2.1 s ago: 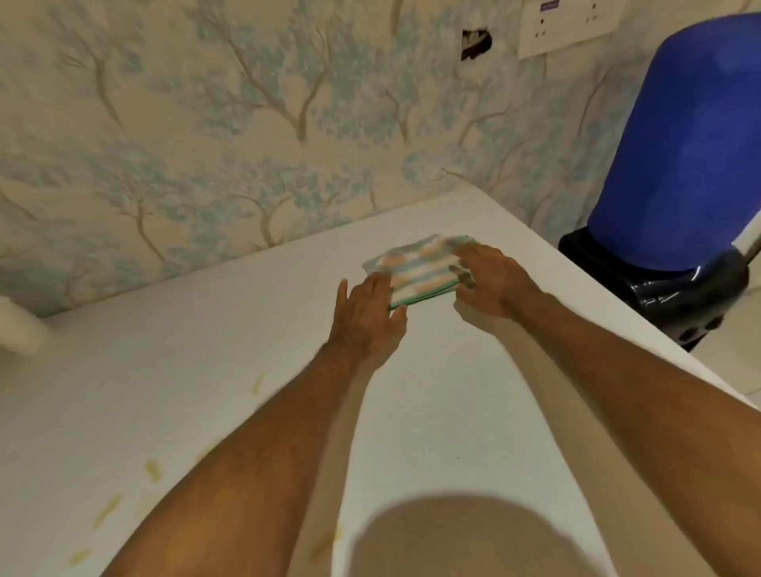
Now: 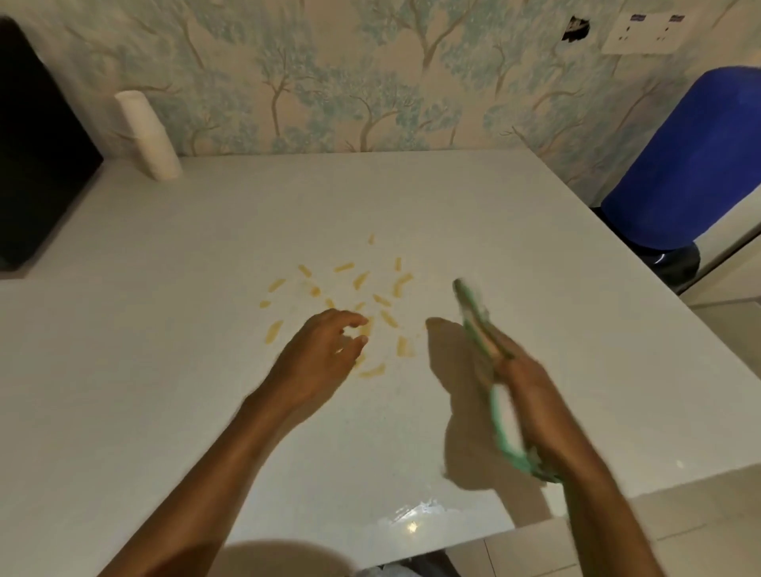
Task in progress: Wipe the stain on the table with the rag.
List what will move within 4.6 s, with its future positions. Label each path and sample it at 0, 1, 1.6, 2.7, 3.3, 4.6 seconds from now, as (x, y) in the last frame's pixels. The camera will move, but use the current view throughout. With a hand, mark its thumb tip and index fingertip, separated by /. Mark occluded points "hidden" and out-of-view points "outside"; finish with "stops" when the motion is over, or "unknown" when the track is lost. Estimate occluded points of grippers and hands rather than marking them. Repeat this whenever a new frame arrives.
striped rag with green trim: (497, 381) (437, 317) (400, 244) (391, 381) (359, 255) (341, 332)
left hand: (360, 342)/(364, 329) (263, 390)/(242, 370) (265, 393)/(243, 364) (262, 391)/(238, 368) stops
right hand: (471, 372)/(447, 332) (404, 299)/(417, 272) (370, 242)/(370, 222) (354, 368)/(371, 331) (326, 249)/(338, 233) (303, 320)/(316, 292)

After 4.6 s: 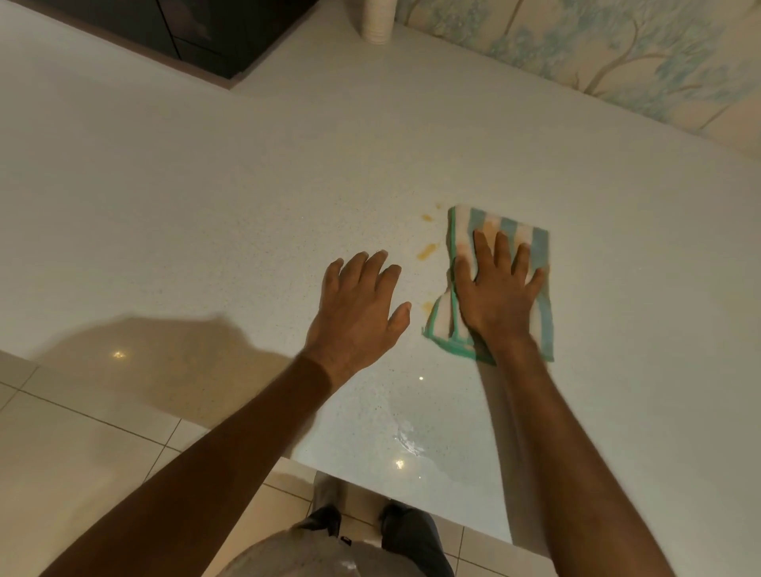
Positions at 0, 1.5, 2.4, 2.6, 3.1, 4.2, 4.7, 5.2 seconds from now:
striped rag with green trim: (495, 285) (425, 364) (560, 206) (600, 236) (449, 383) (607, 394) (636, 301) (566, 210)
left hand: (403, 302)/(385, 267) (354, 239)/(338, 211) stops
right hand: (467, 254)/(486, 231) (384, 357)/(379, 310) (539, 188)/(547, 175) (573, 212)/(586, 202) (407, 369)/(415, 323) (585, 366)/(593, 332) (611, 272)/(621, 257) (533, 185)/(544, 171)

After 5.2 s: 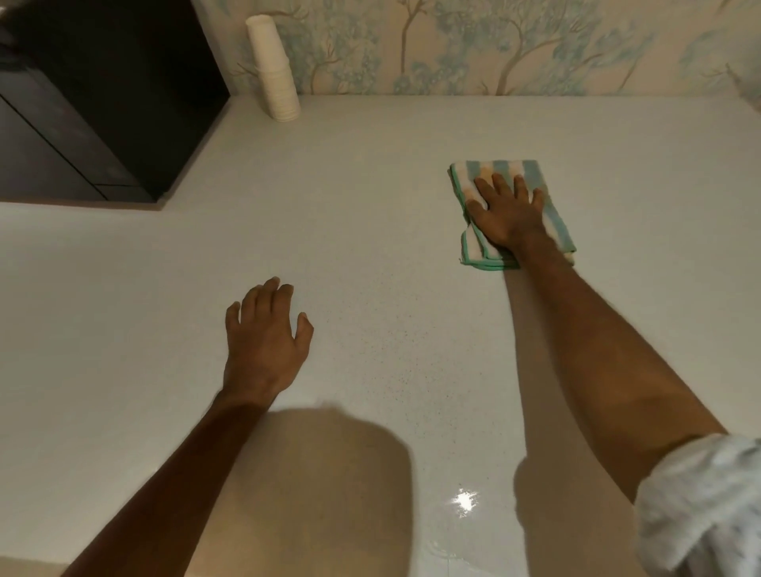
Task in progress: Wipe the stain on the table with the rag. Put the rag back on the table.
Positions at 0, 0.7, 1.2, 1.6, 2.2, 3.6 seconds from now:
striped rag with green trim: (509, 214) (465, 393) (467, 385) (475, 388) (546, 335) (694, 177)
left hand: (298, 317)/(283, 292) (299, 319)/(282, 295) (375, 333)/(366, 314) (427, 339)/(405, 324) (501, 275)/(491, 279) (660, 152)/(642, 150)
right hand: (466, 202)/(476, 183) (452, 427)/(420, 376) (555, 394)/(582, 373) (533, 395)/(550, 385) (627, 325)/(625, 316) (757, 162)/(760, 150)

